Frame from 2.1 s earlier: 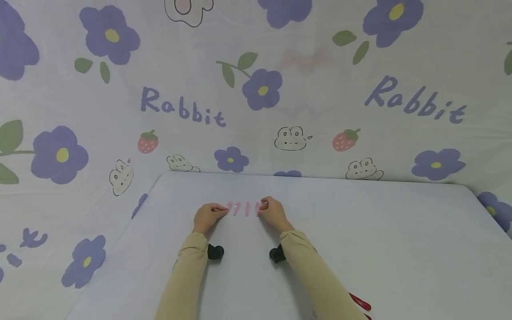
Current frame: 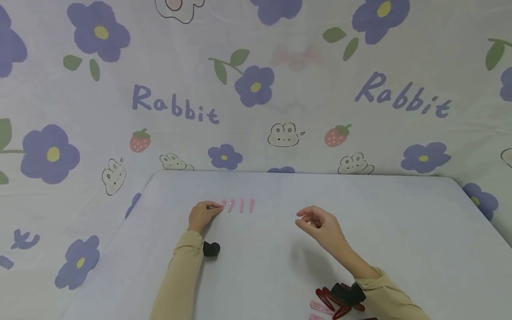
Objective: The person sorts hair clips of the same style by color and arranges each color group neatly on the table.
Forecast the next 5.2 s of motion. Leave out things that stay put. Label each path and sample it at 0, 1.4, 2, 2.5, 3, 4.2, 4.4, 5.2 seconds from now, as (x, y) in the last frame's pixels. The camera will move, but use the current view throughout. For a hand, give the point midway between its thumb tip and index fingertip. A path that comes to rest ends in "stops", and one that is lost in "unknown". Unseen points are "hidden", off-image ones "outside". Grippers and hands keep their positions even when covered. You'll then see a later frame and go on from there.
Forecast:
dark red hair clip: (324, 299) (322, 300) (322, 297) (324, 289) (322, 274) (288, 198) (281, 198) (263, 202)
right hand: (298, 215) (320, 286) (318, 284) (322, 274) (319, 260) (291, 193) (284, 193) (268, 197)

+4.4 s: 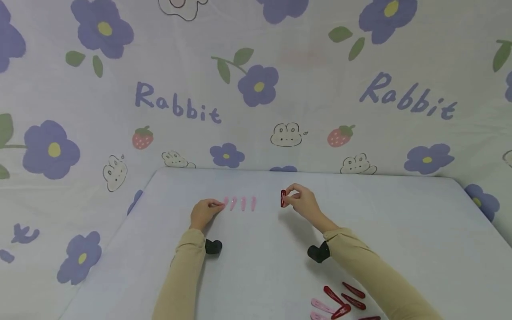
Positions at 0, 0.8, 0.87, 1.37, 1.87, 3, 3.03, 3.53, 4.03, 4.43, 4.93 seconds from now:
dark red hair clip: (283, 198) (264, 201) (265, 202) (264, 203) (264, 204) (323, 280) stops
pink hair clip: (322, 306) (322, 306) (322, 306) (322, 306) (322, 306) (322, 306) (322, 306) (322, 305) (290, 249) (272, 216) (265, 203)
right hand: (286, 193) (270, 196) (270, 197) (269, 199) (268, 199) (315, 265) (316, 267) (318, 285) unknown

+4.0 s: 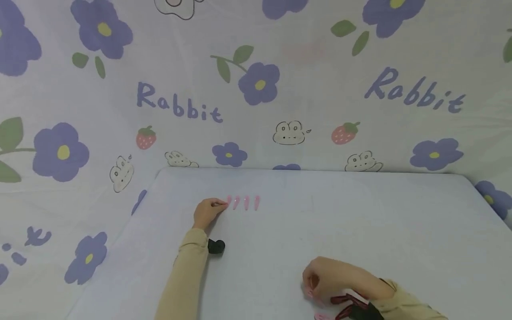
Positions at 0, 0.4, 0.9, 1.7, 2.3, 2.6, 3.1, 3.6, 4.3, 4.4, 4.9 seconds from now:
pink hair clip: (293, 250) (274, 216) (267, 202) stops
pink hair clip: (322, 316) (322, 316) (322, 316) (322, 316) (322, 316) (322, 316) (320, 315) (317, 313) (316, 292) (315, 289) (303, 246)

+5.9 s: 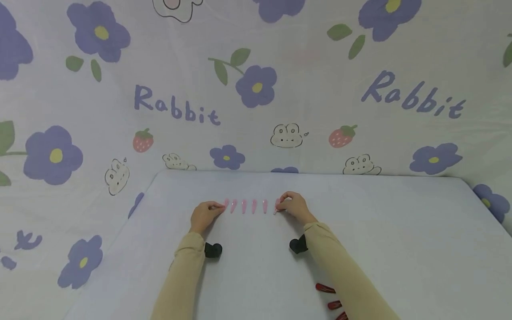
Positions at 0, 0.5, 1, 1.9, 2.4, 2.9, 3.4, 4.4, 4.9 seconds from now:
dark red hair clip: (358, 296) (358, 296) (358, 296) (358, 296) (358, 296) (358, 296) (358, 296) (364, 285) (363, 284)
left hand: (232, 204) (232, 204) (231, 204) (232, 204) (232, 204) (230, 200) (275, 232) (323, 274) (323, 267)
right hand: (281, 200) (278, 198) (280, 198) (282, 200) (308, 202) (344, 259) (353, 284) (356, 269) (354, 270)

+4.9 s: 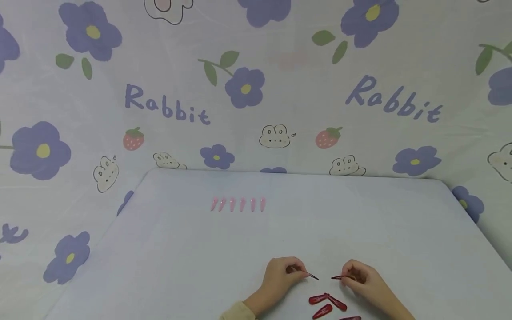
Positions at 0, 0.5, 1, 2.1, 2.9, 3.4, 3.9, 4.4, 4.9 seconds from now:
dark red hair clip: (310, 275) (306, 279) (303, 278) (229, 243) (206, 226) (206, 223) stops
dark red hair clip: (341, 277) (339, 281) (336, 282) (338, 284) (340, 282) (340, 282) (339, 282) (340, 278) (333, 270)
left hand: (307, 263) (306, 259) (305, 257) (241, 227) (217, 214) (216, 211) (214, 217) stops
right hand: (337, 266) (335, 268) (334, 267) (337, 268) (337, 267) (337, 267) (337, 267) (337, 263) (328, 254)

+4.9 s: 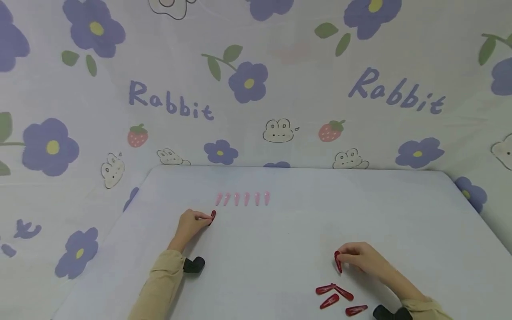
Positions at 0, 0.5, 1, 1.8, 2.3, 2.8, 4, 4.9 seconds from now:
dark red hair clip: (338, 261) (314, 236) (272, 224) (237, 223) (226, 220) (223, 216) stops
right hand: (333, 246) (313, 226) (276, 216) (245, 215) (234, 213) (230, 210) (232, 210) (246, 203)

